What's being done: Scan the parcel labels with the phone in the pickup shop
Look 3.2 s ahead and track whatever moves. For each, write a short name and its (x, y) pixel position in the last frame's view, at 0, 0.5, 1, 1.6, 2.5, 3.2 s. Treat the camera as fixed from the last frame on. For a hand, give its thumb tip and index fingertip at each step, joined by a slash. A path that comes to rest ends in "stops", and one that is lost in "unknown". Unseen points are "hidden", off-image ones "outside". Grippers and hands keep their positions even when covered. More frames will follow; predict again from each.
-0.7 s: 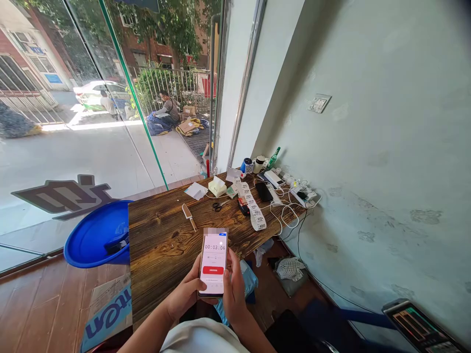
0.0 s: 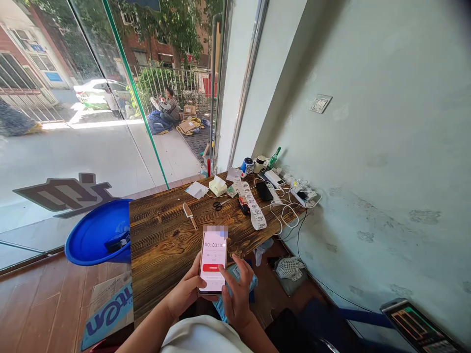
left hand: (204, 286)/(209, 248) (203, 288)/(206, 249) (202, 290)/(204, 250) (201, 291)/(203, 249) (198, 293)/(201, 252) (197, 294)/(201, 251)
right hand: (227, 286)/(219, 268) (225, 288)/(217, 270) (223, 289)/(215, 272) (222, 292)/(213, 274) (221, 292)/(211, 276) (219, 294)/(209, 277)

